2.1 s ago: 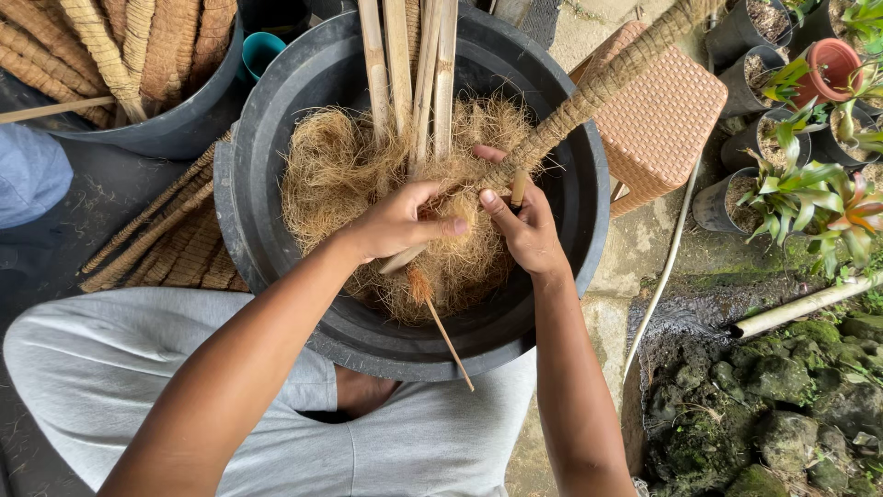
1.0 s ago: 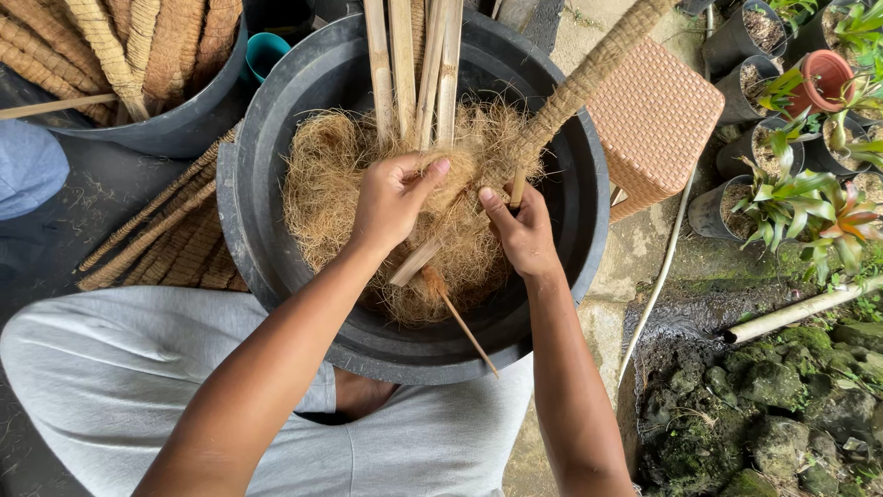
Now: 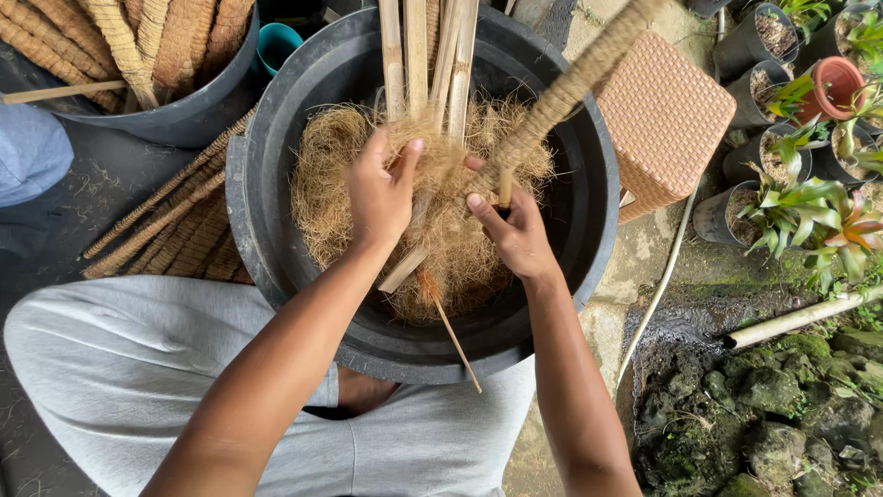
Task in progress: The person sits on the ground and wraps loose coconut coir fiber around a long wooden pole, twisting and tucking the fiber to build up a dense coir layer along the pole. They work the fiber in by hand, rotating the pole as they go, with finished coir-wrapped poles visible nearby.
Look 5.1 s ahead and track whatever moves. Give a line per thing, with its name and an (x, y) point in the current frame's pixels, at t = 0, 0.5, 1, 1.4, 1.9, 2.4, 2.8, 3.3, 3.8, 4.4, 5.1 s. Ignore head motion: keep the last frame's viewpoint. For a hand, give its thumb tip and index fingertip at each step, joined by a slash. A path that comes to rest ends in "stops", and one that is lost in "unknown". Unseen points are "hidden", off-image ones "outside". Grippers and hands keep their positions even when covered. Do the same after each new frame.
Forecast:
coir-wrapped wooden pole: (559, 102) (563, 101) (591, 115) (620, 121) (662, 128) (657, 132) (692, 166) (554, 89) (591, 117) (569, 133) (555, 134)
short wooden string spool stick: (505, 191) (514, 184) (542, 181) (561, 179) (580, 183) (595, 181) (671, 190) (513, 176) (541, 184) (535, 189) (528, 191)
clump of loose coir fiber: (430, 163) (445, 161) (423, 171) (466, 190) (436, 180) (346, 118) (263, 103) (428, 151) (327, 122) (436, 178) (442, 195)
left hand: (418, 146)/(411, 129) (450, 166)/(451, 162) (438, 182)/(436, 155) (469, 237)/(487, 241) (440, 192)/(451, 179) (361, 128)/(356, 119) (286, 113)/(277, 104) (442, 159)/(442, 143) (337, 127)/(327, 107) (451, 199)/(450, 186) (442, 218)/(448, 219)
right hand: (470, 199)/(470, 168) (481, 189)/(491, 200) (503, 184)/(501, 156) (527, 176)/(529, 189) (547, 174)/(545, 179) (560, 169)/(554, 151) (644, 165)/(640, 143) (479, 181)/(489, 195) (512, 180)/(506, 184) (501, 188)/(496, 161) (496, 195)/(487, 175)

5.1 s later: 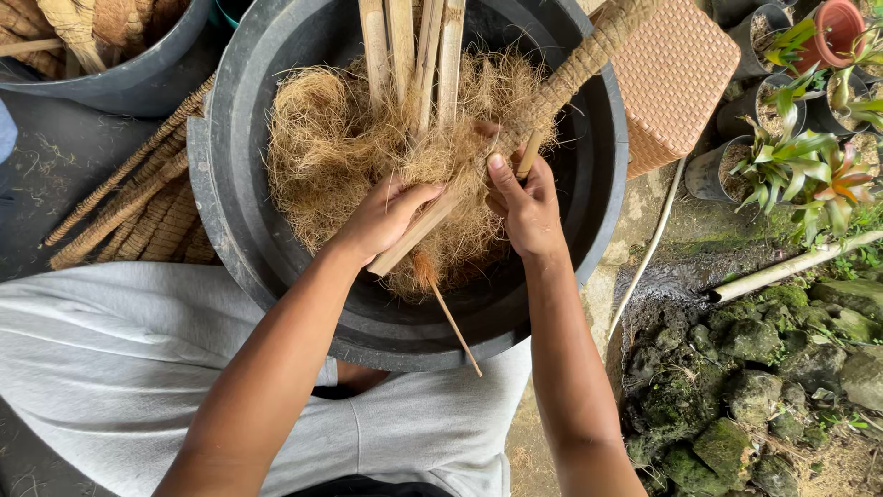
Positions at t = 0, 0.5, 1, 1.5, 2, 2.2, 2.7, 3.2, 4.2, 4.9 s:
coir-wrapped wooden pole: (557, 91) (554, 88) (546, 93) (565, 82) (588, 66) (602, 67) (605, 101) (637, 133) (675, 128) (646, 111)
short wooden string spool stick: (528, 156) (523, 152) (524, 160) (520, 159) (534, 148) (530, 149) (528, 160) (579, 165) (585, 176) (571, 165)
clump of loose coir fiber: (435, 163) (434, 155) (441, 167) (456, 160) (469, 153) (475, 146) (459, 150) (470, 165) (504, 160) (477, 165)
left hand: (436, 188)/(441, 188) (436, 172)/(415, 195) (426, 164)/(443, 169) (477, 193)/(455, 190) (491, 181)/(460, 162) (476, 179)/(453, 164) (461, 194)/(445, 192) (427, 177)/(430, 165) (522, 189)/(500, 166) (475, 172)/(470, 159)
right hand: (494, 161)/(483, 139) (489, 153)/(492, 162) (492, 159)/(488, 137) (482, 158)/(482, 135) (504, 151)/(511, 159) (490, 157)/(504, 162) (472, 152)/(476, 162) (531, 142)/(526, 136) (535, 147)/(549, 130) (516, 146)/(522, 133)

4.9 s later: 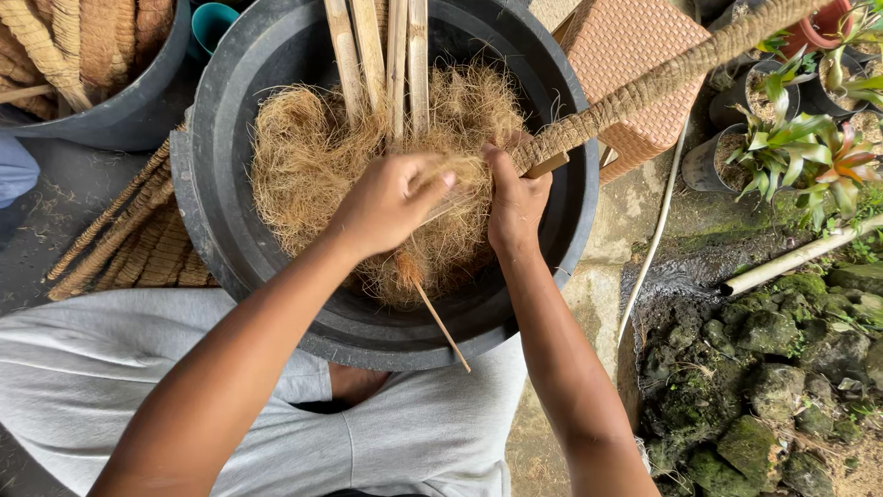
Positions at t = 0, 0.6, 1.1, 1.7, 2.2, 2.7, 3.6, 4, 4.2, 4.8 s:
coir-wrapped wooden pole: (614, 106) (624, 113) (630, 112) (604, 116) (605, 110) (606, 107) (609, 83) (501, 66) (493, 66) (502, 74)
short wooden string spool stick: (546, 166) (550, 169) (527, 168) (517, 164) (536, 159) (561, 170) (527, 189) (482, 184) (476, 189) (493, 175)
clump of loose coir fiber: (453, 173) (478, 173) (467, 169) (454, 181) (430, 162) (453, 162) (434, 159) (426, 166) (411, 171) (402, 161)
left hand: (449, 179)/(447, 167) (496, 185)/(476, 162) (477, 195)/(450, 152) (455, 221)/(441, 148) (420, 148)/(430, 138) (443, 136)/(464, 122) (418, 169)/(431, 142) (430, 184)/(412, 154) (435, 180)/(416, 164) (406, 159)/(403, 141)
right hand: (490, 151)/(497, 138) (500, 148)/(497, 150) (487, 143)/(479, 162) (477, 148)/(478, 178) (496, 151)/(495, 167) (524, 165)/(534, 146) (497, 183)/(511, 156) (447, 190)/(449, 168) (449, 194)/(454, 180) (461, 182)/(460, 160)

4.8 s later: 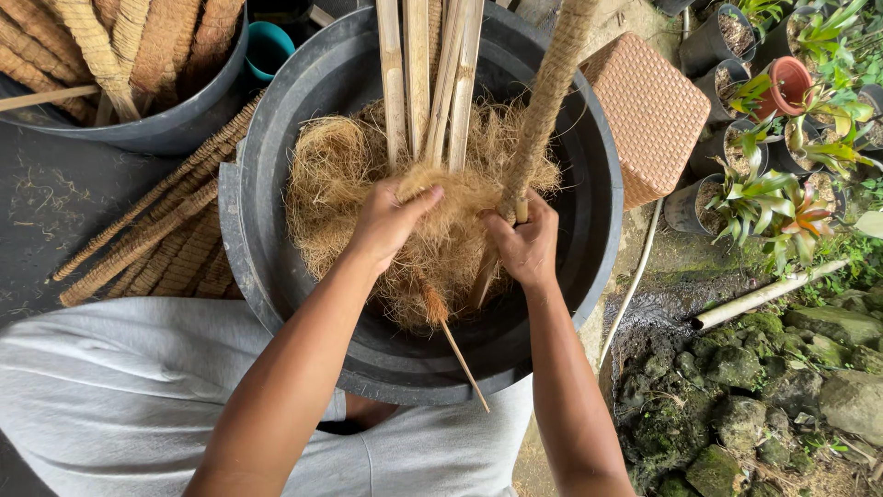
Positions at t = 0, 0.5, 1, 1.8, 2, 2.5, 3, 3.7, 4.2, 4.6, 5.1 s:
coir-wrapped wooden pole: (539, 121) (631, 154) (604, 171) (610, 148) (646, 159) (652, 152) (608, 149) (583, 148) (579, 146) (584, 145) (586, 144)
short wooden string spool stick: (521, 211) (586, 206) (592, 212) (548, 197) (550, 195) (556, 201) (551, 211) (537, 214) (534, 216) (533, 218) (528, 222)
clump of loose coir fiber: (435, 191) (352, 139) (495, 199) (500, 211) (485, 202) (394, 146) (470, 204) (464, 210) (463, 228) (477, 235) (479, 235)
left hand: (441, 190)/(435, 171) (363, 138)/(332, 136) (504, 206)/(471, 168) (491, 237)/(513, 232) (460, 230)/(482, 223) (406, 143)/(406, 138) (474, 218)/(445, 201) (474, 225)/(475, 210) (449, 208)/(462, 218) (477, 227)/(482, 235) (505, 245)/(473, 256)
right hand: (492, 215)/(491, 194) (543, 195)/(550, 188) (540, 216)/(532, 172) (522, 186)/(502, 184) (529, 178)/(509, 169) (536, 177)/(515, 182) (518, 194)/(507, 184) (500, 202)/(494, 190) (500, 203)/(491, 192) (500, 202)/(494, 192) (493, 205)/(491, 198)

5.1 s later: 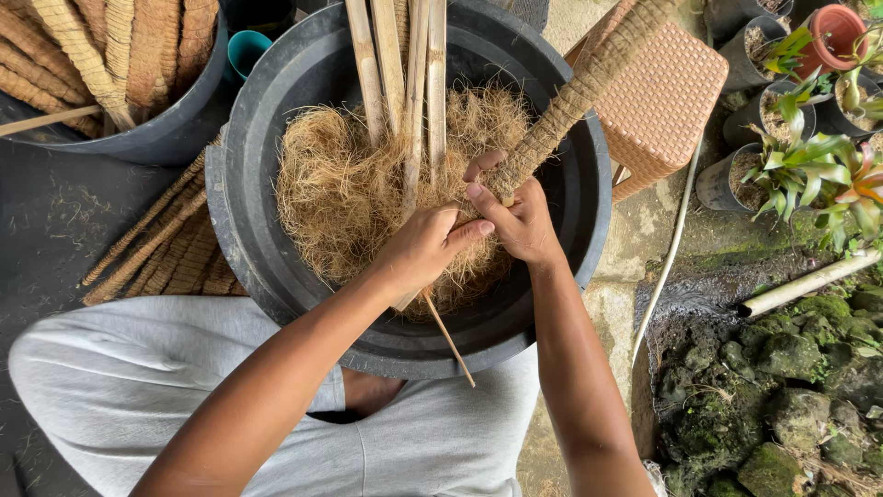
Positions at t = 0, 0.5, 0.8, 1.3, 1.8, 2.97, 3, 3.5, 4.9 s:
coir-wrapped wooden pole: (563, 113) (600, 111) (626, 96) (615, 71) (650, 88) (517, 332) (515, 327) outside (587, 163)
short wooden string spool stick: (508, 200) (516, 188) (551, 186) (536, 209) (520, 234) (532, 198) (531, 198) (501, 167) (491, 119)
clump of loose coir fiber: (462, 218) (469, 201) hidden hidden hidden hidden hidden hidden hidden
left hand: (489, 226)/(460, 240) (480, 221)/(465, 199) (495, 206)/(470, 218) (499, 165)/(464, 183) (494, 176)/(466, 184) (438, 185)/(412, 204) (444, 183)/(412, 201) (438, 142)/(435, 126) (356, 117)/(343, 127)
right hand: (469, 185)/(469, 179) (487, 171)/(485, 199) (530, 163)/(528, 195) (518, 198)/(514, 228) (500, 226)/(515, 249) (504, 200)/(522, 237) (504, 199)/(521, 236) (471, 170)/(479, 208) (473, 154)/(472, 174)

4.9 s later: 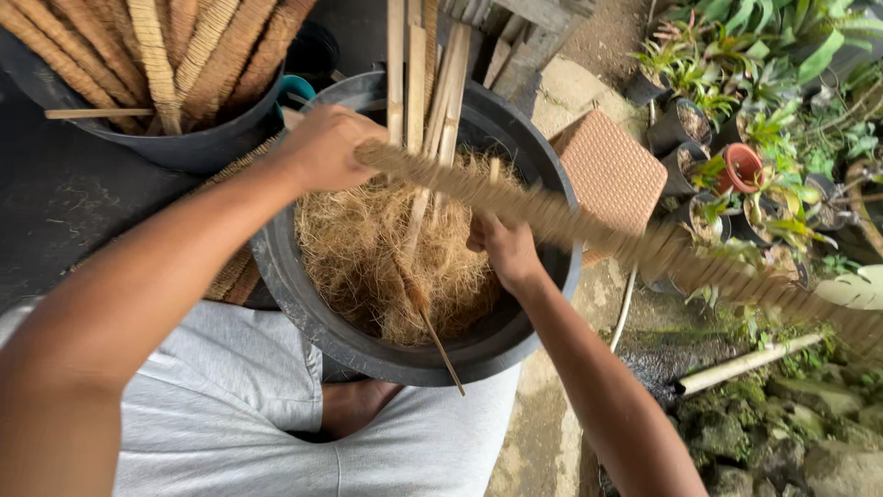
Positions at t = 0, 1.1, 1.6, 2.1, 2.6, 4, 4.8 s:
coir-wrapped wooden pole: (566, 221) (518, 307) (475, 347) (574, 134) (580, 131) (539, 122) (586, 302)
short wooden string spool stick: (494, 177) (496, 156) (464, 248) (503, 214) (542, 211) (512, 230) (480, 202)
left hand: (385, 157)/(373, 164) (419, 219)/(414, 233) (400, 204)/(405, 229) (441, 203)/(436, 204) (480, 218)/(464, 180) (478, 191)/(460, 186) (442, 252)/(441, 251)
right hand: (476, 202)/(473, 217) (484, 169)/(508, 195) (447, 255)/(456, 285) (474, 202)/(466, 211) (489, 201)/(509, 228) (491, 219)/(493, 255) (475, 216)/(481, 220)

